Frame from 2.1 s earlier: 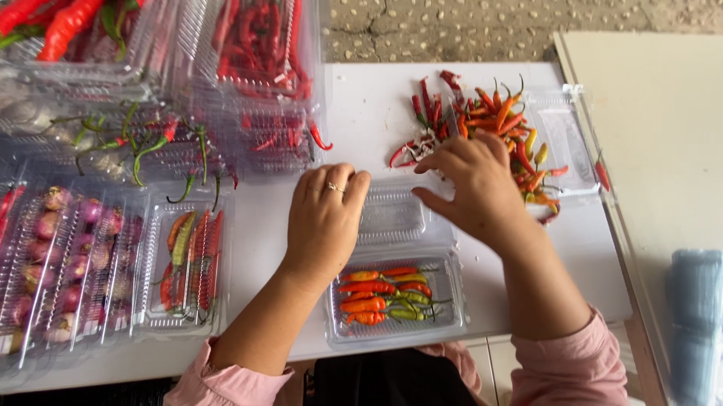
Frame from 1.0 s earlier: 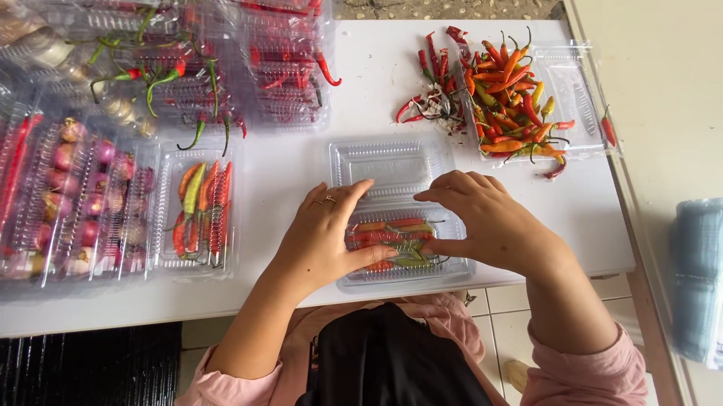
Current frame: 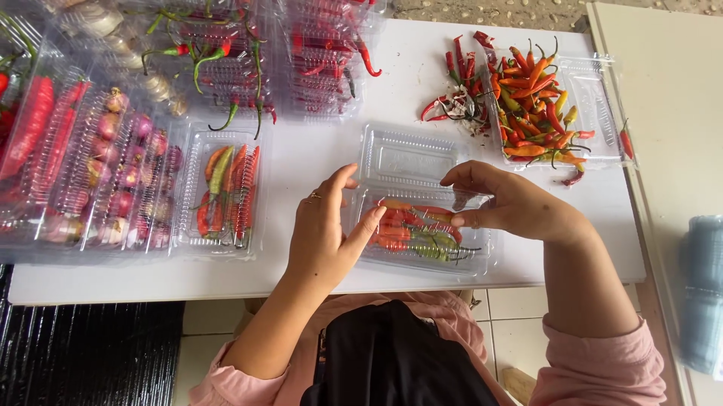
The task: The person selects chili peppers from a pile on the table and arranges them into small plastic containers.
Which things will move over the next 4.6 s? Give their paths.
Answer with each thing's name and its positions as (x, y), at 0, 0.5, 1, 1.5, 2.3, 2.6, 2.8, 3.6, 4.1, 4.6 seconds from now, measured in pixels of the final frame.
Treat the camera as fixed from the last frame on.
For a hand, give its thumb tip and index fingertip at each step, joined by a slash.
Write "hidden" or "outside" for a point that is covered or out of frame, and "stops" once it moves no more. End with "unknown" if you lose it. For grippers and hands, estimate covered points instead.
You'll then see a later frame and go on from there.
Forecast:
clear plastic clamshell of mixed chilies: (424, 232) (427, 227) (429, 229) (367, 241) (203, 196) (207, 191) (211, 183) (214, 174) stops
left hand: (380, 212)/(354, 168) (380, 229)/(353, 177) (383, 243)/(360, 181) (299, 239)/(285, 201) (268, 285)/(214, 249) (225, 266)/(202, 239) (223, 249)/(206, 223) (228, 264)/(217, 235) (404, 207)/(424, 192) (402, 204)/(395, 181)
right hand: (450, 221)/(445, 187) (454, 224)/(451, 181) (465, 213)/(455, 177) (409, 239)/(376, 187) (215, 213)/(267, 138) (223, 215)/(245, 156) (243, 222)/(255, 165) (255, 223)/(256, 162) (416, 170)/(412, 135) (417, 200)/(415, 185)

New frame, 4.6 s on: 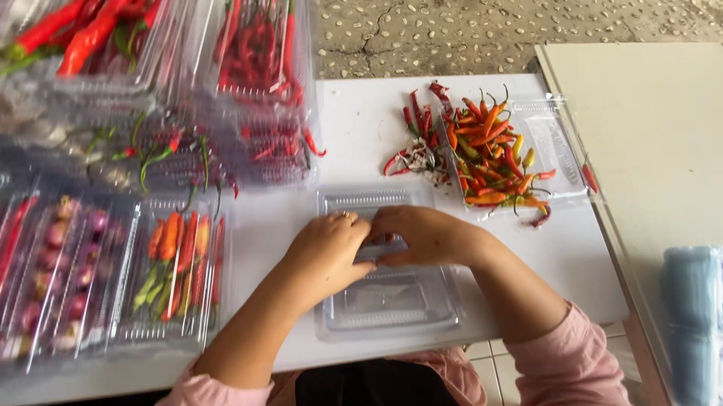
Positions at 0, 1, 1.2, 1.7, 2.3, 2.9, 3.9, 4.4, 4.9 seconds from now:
open clear plastic clamshell container: (384, 259) (386, 216) stops
red-orange chili with curved stem: hidden (469, 126) (469, 126) (487, 121) (408, 205) (360, 243) (372, 239) stops
left hand: (367, 267)/(358, 243) (389, 248)/(369, 232) (389, 246)/(370, 234) (381, 253)/(384, 231) (367, 216)/(374, 199) (338, 209)/(323, 219) (371, 236)/(363, 211) (382, 231)/(371, 213) (375, 223)/(369, 216)
right hand: (377, 265)/(376, 248) (487, 139)/(483, 103) (505, 148)/(486, 117) (500, 131)/(491, 112) (419, 208)/(410, 195) (376, 245)/(358, 240) (486, 204)/(481, 190) (488, 179)/(486, 172) (475, 165)/(463, 157)

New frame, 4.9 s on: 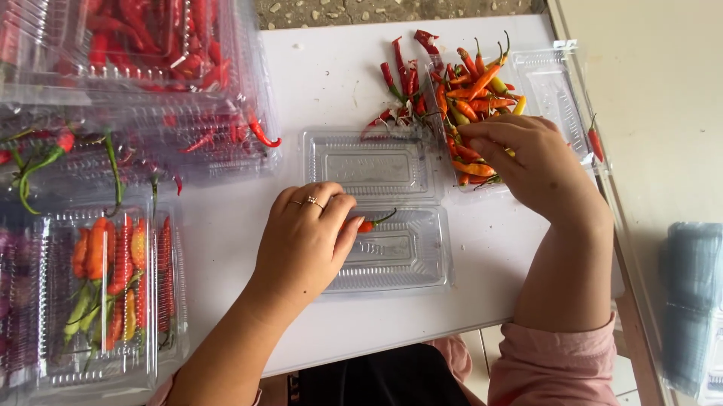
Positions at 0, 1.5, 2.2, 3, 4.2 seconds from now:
left hand: (357, 215)/(349, 208) (326, 225)/(341, 207) (326, 227)/(335, 220) (322, 229)/(334, 218) (327, 236)/(329, 232)
right hand: (476, 141)/(461, 130) (356, 249)/(358, 236) (368, 250)/(370, 226) (376, 233)/(379, 221) (369, 245)/(374, 225)

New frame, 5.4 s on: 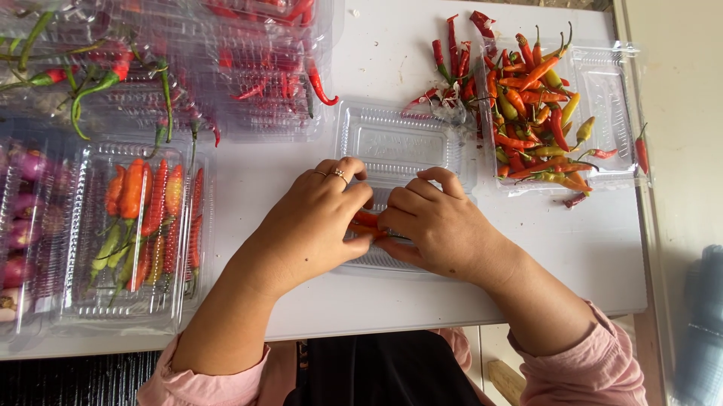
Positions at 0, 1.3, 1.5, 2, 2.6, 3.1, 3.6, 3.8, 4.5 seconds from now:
red-orange chili with curved stem: (366, 219) (380, 212) stops
small orange chili: (363, 229) (379, 225) stops
slim red chili: hidden (515, 144) (515, 144) (510, 126) (369, 225) (367, 226) (373, 238) (368, 237) (374, 231)
left hand: (368, 232)/(359, 210) (384, 201)/(383, 195) (384, 215)/(379, 204) (375, 233)/(375, 214) (346, 202)/(352, 197) (353, 217)/(359, 200) (356, 229)/(363, 201) (362, 246)/(363, 208) (357, 228)/(361, 210)
right hand: (378, 233)/(391, 226) (528, 158)/(534, 143) (514, 154)/(521, 142) (502, 137)/(513, 121) (386, 240)/(383, 229) (374, 244)/(374, 237) (384, 242)/(384, 228) (394, 240)/(402, 223) (390, 236)/(402, 229)

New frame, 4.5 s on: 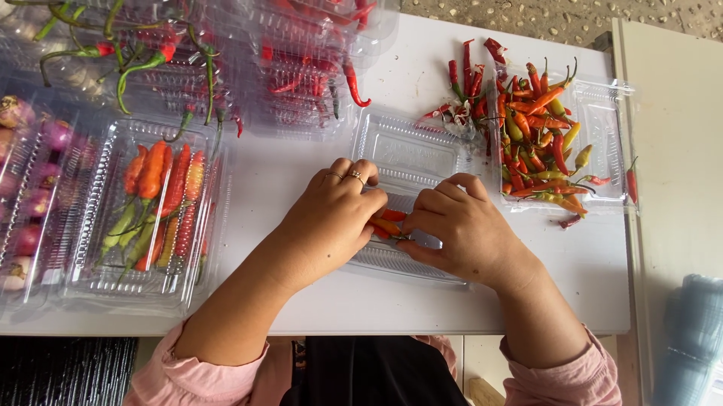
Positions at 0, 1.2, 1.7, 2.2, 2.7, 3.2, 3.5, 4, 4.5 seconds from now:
long red-orange chili: hidden (490, 161) (419, 214) (376, 241) (380, 240) (391, 247) stops
left hand: (364, 230)/(370, 212) (411, 207)/(419, 192) (414, 223)/(424, 206) (385, 205)/(383, 188) (382, 223)/(382, 193) (403, 219)/(404, 200) (410, 211)/(410, 205) (415, 214)/(409, 216) (417, 214)/(413, 216)
right hand: (398, 239)/(410, 232) (524, 159)/(526, 148) (444, 227)/(453, 199) (386, 253)/(391, 244) (392, 243)/(394, 236) (421, 222)/(429, 211) (574, 140)/(580, 130) (559, 184)/(558, 175) (537, 166)/(547, 151)

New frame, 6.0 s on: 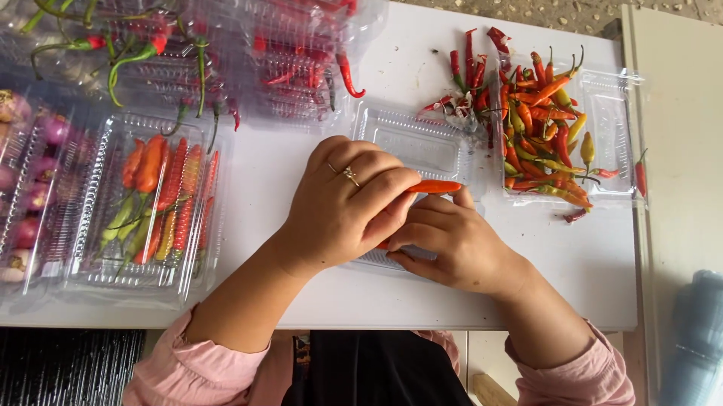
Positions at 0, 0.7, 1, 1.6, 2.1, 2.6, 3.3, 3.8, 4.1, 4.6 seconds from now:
tapered orange-red chili: (434, 187) (435, 187) (430, 202) (448, 202) (435, 217) (426, 210) stops
yellow-green chili: hidden hidden hidden hidden hidden hidden hidden hidden (462, 199) (426, 226)
left hand: (413, 188)/(417, 178) (410, 185)/(417, 179) (423, 210)/(430, 200) (419, 213)/(428, 189) (391, 209)/(391, 208) (383, 200)/(385, 212) (406, 194)/(402, 205) (397, 194)/(394, 209) (398, 193)/(395, 207) (413, 208)/(423, 175)
right hand: (388, 248)/(391, 244) (395, 253)/(379, 245) (424, 218)/(442, 196) (440, 226)/(451, 203) (444, 220)/(445, 213) (434, 214)/(441, 209) (547, 168)/(547, 155) (536, 145)/(542, 145) (481, 199)/(496, 197) (441, 203)/(443, 176)

